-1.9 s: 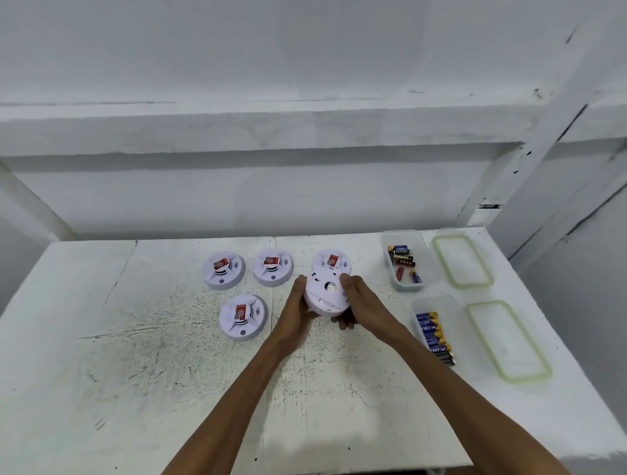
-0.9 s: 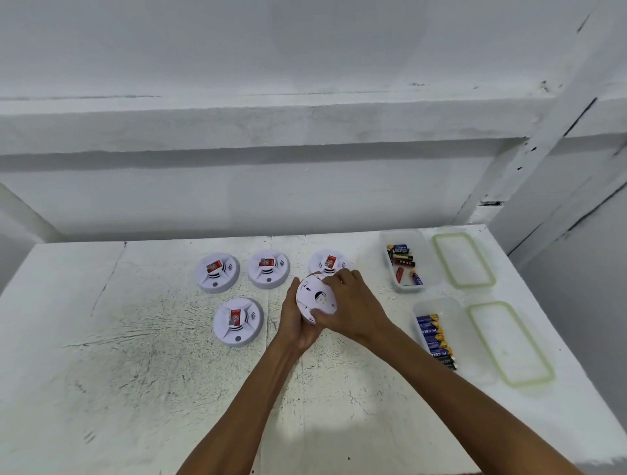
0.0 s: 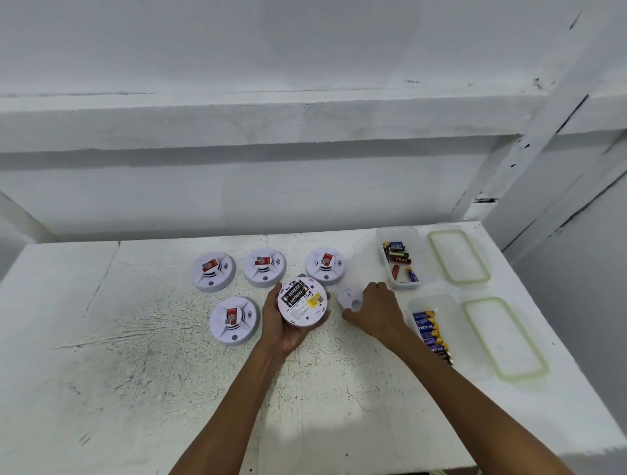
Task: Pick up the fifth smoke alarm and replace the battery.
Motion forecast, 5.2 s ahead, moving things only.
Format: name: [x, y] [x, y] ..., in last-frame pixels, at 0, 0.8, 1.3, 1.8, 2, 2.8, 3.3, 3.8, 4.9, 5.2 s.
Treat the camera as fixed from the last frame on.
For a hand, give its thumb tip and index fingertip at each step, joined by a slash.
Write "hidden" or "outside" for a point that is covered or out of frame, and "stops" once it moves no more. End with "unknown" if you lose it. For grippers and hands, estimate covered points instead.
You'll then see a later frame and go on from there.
round white smoke alarm: [302, 301] [318, 302] [325, 303] [330, 306] [329, 300] [391, 312] [394, 314] [393, 314] [376, 306] [371, 304]
white alarm mounting plate: [351, 298] hidden hidden hidden [367, 304] stops
black Eveready battery: [297, 295] [297, 295] [322, 305] [327, 295] [343, 279] [450, 346] [448, 374] stops
black Eveready battery: [292, 290] [292, 290] [292, 290] [292, 290] [292, 290] [292, 290] [292, 290] [292, 290] [376, 299] [391, 301]
left hand: [285, 285]/[305, 283] [311, 285]/[329, 281] [317, 284]/[332, 281] [313, 297]/[334, 289] [312, 282]/[335, 283] [378, 290]/[403, 297] [381, 293]/[405, 300] [380, 293]/[403, 300] [369, 297]/[392, 295] [365, 292]/[387, 291]
right hand: [340, 309]/[364, 296] [325, 286]/[324, 280] [321, 289]/[331, 282] [331, 278]/[336, 278] [348, 271]/[351, 269] [450, 338]/[457, 343] [460, 361]/[465, 360] [422, 303]/[425, 298] [373, 294]/[373, 288] [366, 293]/[370, 292]

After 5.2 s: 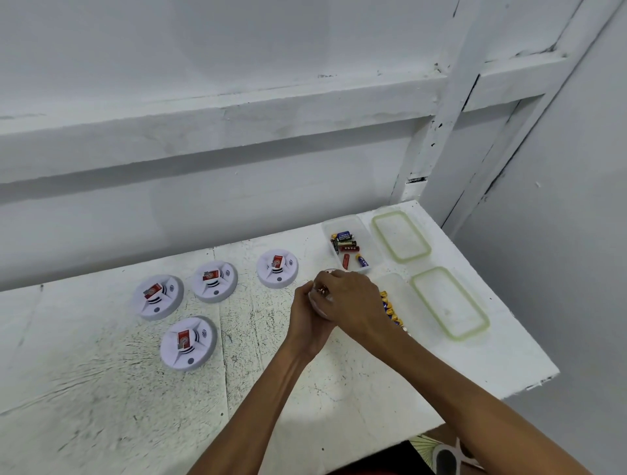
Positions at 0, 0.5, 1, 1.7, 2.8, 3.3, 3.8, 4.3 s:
round white smoke alarm: [324, 297] [328, 300] [339, 303] [333, 303] [312, 292] [302, 281] stops
black Eveready battery: [322, 291] [347, 282] [409, 333] [405, 352] stops
black AA battery: hidden hidden hidden hidden hidden hidden [341, 231] [296, 268]
left hand: [316, 286]/[337, 281] [310, 289]/[332, 283] [322, 290]/[345, 285] [314, 290]/[336, 287] [294, 278]/[314, 277] [282, 269]/[303, 268] [281, 267]/[301, 262] [281, 273]/[299, 265]
right hand: [315, 287]/[319, 285] [360, 277]/[348, 273] [408, 327]/[417, 334] [413, 339]/[409, 333] [361, 251]/[356, 248] [342, 249]/[333, 232] [336, 239]/[341, 235] [302, 261]/[308, 256]

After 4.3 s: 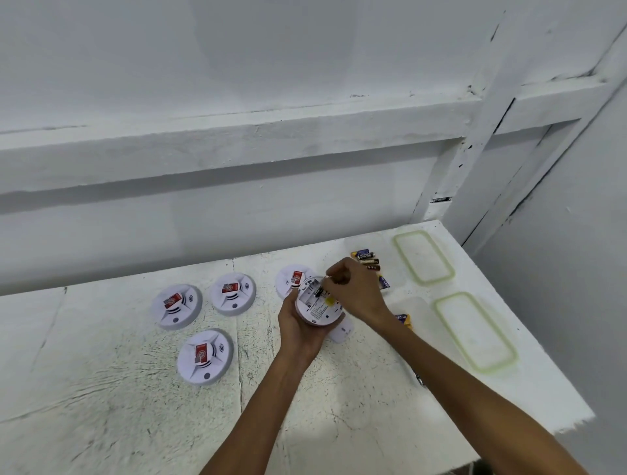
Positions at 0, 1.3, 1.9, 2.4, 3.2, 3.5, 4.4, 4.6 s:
round white smoke alarm: [319, 303] [325, 302] [317, 303] [320, 303] [326, 316] [326, 314] [290, 302] [282, 300]
white alarm mounting plate: [341, 330] [341, 330] [341, 330] [341, 330] [341, 330] [341, 330] [324, 324] [325, 318]
black AA battery: [320, 289] [307, 295] stops
black AA battery: hidden hidden [363, 256] [345, 269] [328, 303] [329, 302] [284, 288] [284, 288]
left hand: [302, 291]/[320, 283] [309, 288]/[330, 284] [300, 296]/[318, 288] [306, 299]/[321, 293] [316, 298]/[317, 288] [316, 300]/[318, 291] [268, 293]/[290, 289] [261, 294]/[284, 290]
right hand: [325, 280]/[331, 276] [373, 264]/[368, 255] [369, 258]/[368, 251] [348, 249]/[349, 264] [304, 281]/[332, 292] [309, 287]/[331, 299] [321, 336]/[337, 312] [319, 328]/[339, 309]

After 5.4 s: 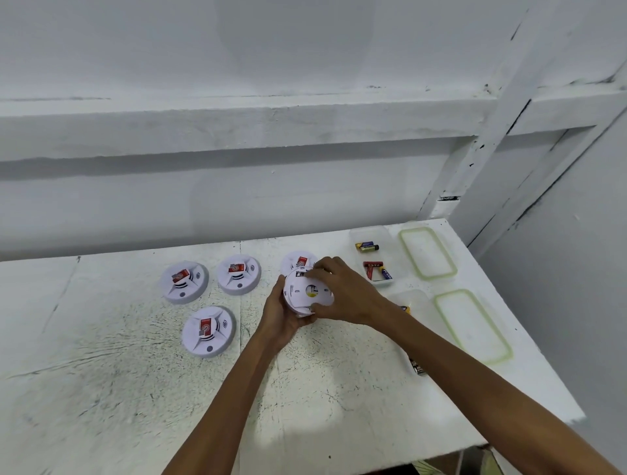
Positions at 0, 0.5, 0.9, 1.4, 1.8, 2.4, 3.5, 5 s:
round white smoke alarm: [305, 292] [308, 287] [313, 282] [312, 279] [311, 283] [311, 283] [313, 283] [293, 285]
white alarm mounting plate: [312, 291] [317, 282] [316, 274] [318, 277] [318, 277] [314, 280] [314, 279] [293, 282]
left hand: [284, 277]/[309, 282] [287, 275]/[311, 277] [294, 282]/[314, 272] [297, 282]/[314, 271] [294, 281]/[309, 270] [296, 278]/[314, 269] [310, 275]/[311, 266] [287, 278]/[286, 264]
right hand: [310, 306]/[307, 271] [316, 297]/[314, 263] [311, 286]/[321, 256] [311, 292]/[322, 262] [310, 287]/[326, 262] [306, 293]/[321, 265] [309, 291]/[329, 252] [323, 278]/[323, 279]

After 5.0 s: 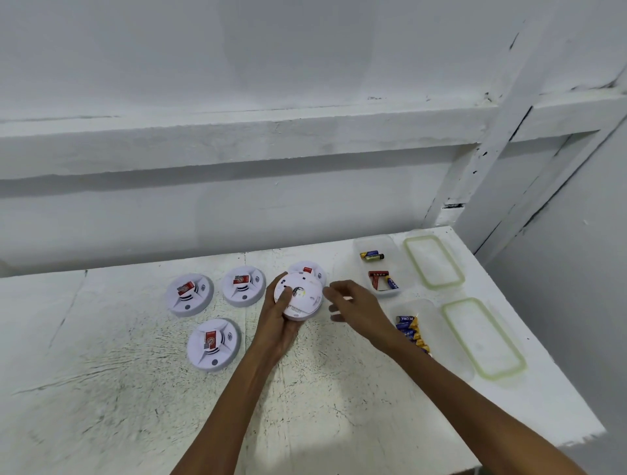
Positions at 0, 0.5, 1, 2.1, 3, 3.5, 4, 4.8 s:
round white smoke alarm: [298, 296] [311, 288] [317, 285] [330, 282] [316, 264] [314, 262] stops
white alarm mounting plate: [298, 292] [312, 285] [317, 282] hidden hidden hidden hidden hidden
left hand: [292, 288]/[291, 274] [298, 282]/[300, 269] [294, 273]/[310, 272] [311, 277]/[319, 284] [303, 271]/[303, 266] [301, 270]/[302, 263] stops
right hand: [328, 287]/[328, 289] [329, 279]/[324, 291] [338, 273]/[332, 280] [342, 264]/[340, 261] [316, 287]/[323, 243] [315, 285]/[317, 243] [324, 265]/[319, 244] [325, 255]/[318, 240]

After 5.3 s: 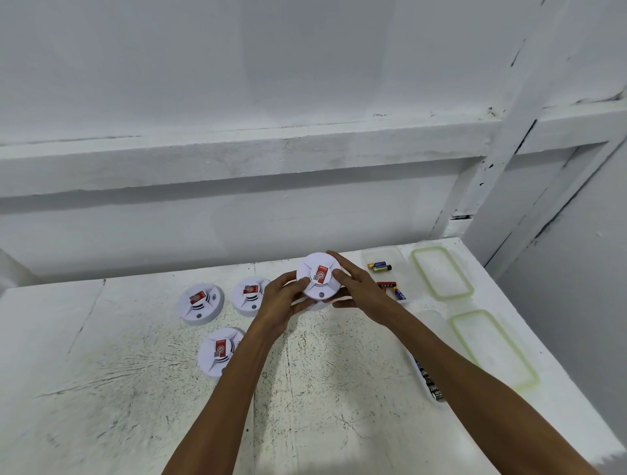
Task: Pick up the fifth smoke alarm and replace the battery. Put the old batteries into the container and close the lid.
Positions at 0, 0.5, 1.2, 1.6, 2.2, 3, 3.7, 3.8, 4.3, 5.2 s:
round white smoke alarm: [319, 276] [320, 277] [320, 278] [321, 278] [311, 294] [300, 343] [292, 344] stops
left hand: [308, 283]/[307, 278] [308, 283]/[307, 277] [308, 284]/[309, 278] [308, 284]/[309, 279] [298, 299]/[295, 283] [315, 370]/[297, 345] [333, 326]/[323, 308] [343, 323]/[337, 304] [397, 327]/[399, 315] [425, 310]/[428, 305]
right hand: [333, 269]/[327, 254] [334, 270]/[328, 255] [334, 271]/[328, 257] [334, 272]/[328, 256] [326, 282]/[318, 272] [313, 333]/[315, 333] [353, 309]/[346, 307] [371, 303]/[364, 302] [454, 315]/[445, 311] [493, 325]/[508, 316]

